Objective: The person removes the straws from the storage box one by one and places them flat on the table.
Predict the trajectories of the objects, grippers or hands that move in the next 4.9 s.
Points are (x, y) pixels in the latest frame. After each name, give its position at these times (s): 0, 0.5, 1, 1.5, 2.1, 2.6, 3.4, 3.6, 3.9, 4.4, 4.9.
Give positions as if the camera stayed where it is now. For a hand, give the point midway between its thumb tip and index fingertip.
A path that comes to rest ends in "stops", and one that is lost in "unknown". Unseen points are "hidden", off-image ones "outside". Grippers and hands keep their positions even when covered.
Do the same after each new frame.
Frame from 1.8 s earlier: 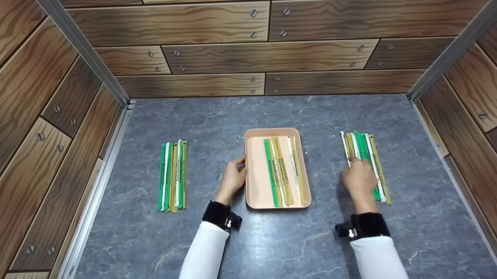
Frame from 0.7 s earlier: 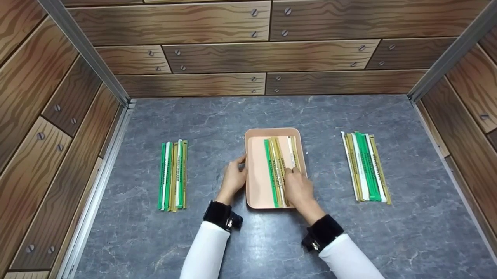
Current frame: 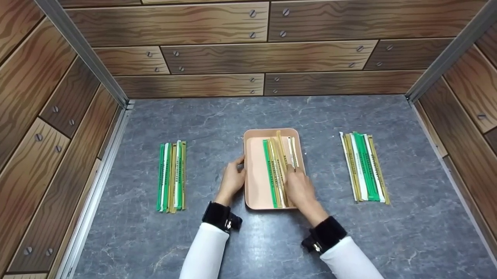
gold wrapped straw: (284, 164) (305, 151) (343, 160) (345, 167) stops
gold wrapped straw: (297, 166) (297, 166) (297, 166) (297, 166) (297, 166) (296, 170) (288, 170) (294, 167) (319, 159) (357, 162) (348, 167)
right hand: (295, 175) (312, 167) (348, 171) (352, 176) (308, 169) (296, 186) (296, 178) (303, 174) (329, 169) (362, 171) (356, 174)

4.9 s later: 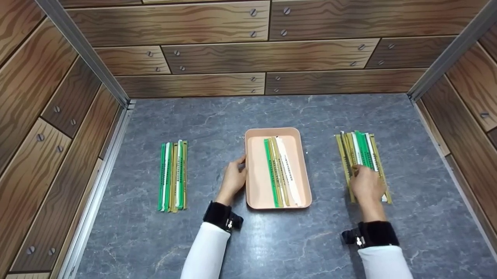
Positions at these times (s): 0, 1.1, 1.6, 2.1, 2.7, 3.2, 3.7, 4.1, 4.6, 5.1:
white wrapped straw: (287, 170) (287, 170) (285, 169) (286, 167) (306, 157) (349, 159) (349, 165) (343, 166) stops
right hand: (358, 173) (294, 179) (296, 183) (299, 184) (319, 174) (356, 172) (359, 175) (339, 171) (296, 180) (297, 184)

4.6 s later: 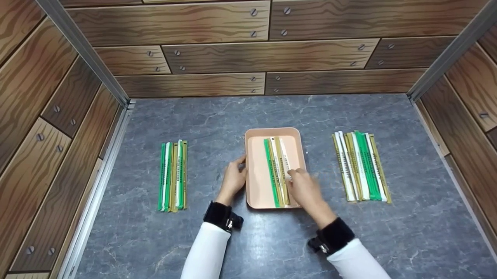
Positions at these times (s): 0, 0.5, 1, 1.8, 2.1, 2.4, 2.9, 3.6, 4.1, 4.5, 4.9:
white wrapped straw: (289, 169) (289, 170) (291, 169) (339, 159) (353, 163) (348, 165) stops
gold wrapped straw: (283, 170) (283, 170) (283, 170) (283, 170) (283, 170) (283, 170) (283, 170) (283, 170) (284, 169) (287, 167) (301, 160)
right hand: (296, 180) (297, 184) (299, 182) (347, 174) (360, 174) (357, 172) (308, 173) (292, 179) (295, 180) (298, 180) (313, 175)

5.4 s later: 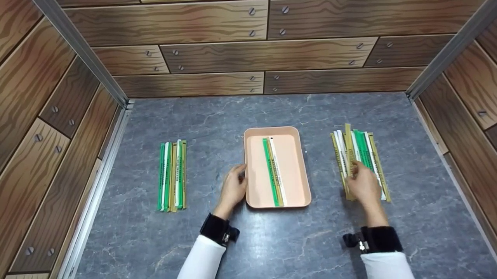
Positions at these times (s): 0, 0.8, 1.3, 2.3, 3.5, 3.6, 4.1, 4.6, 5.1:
white wrapped straw: (279, 171) (279, 171) (279, 171) (281, 168) (301, 156) (310, 155) (360, 155) (372, 164) (372, 165)
right hand: (354, 171) (358, 170) (308, 174) (291, 185) (314, 176) (322, 175) (366, 174) (378, 179) (332, 172)

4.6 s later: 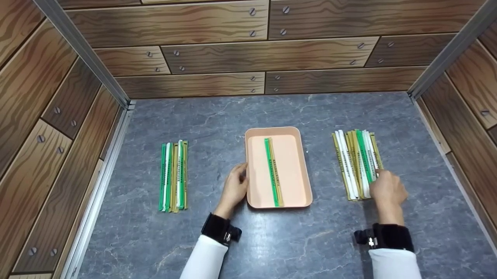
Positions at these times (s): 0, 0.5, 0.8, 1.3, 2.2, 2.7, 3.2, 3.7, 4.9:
gold wrapped straw: (276, 172) (276, 172) (276, 172) (278, 171) (284, 159) (340, 153) (350, 161) (345, 165) (345, 165)
right hand: (380, 179) (333, 172) (294, 180) (285, 186) (297, 176) (348, 171) (358, 175) (348, 173) (285, 188)

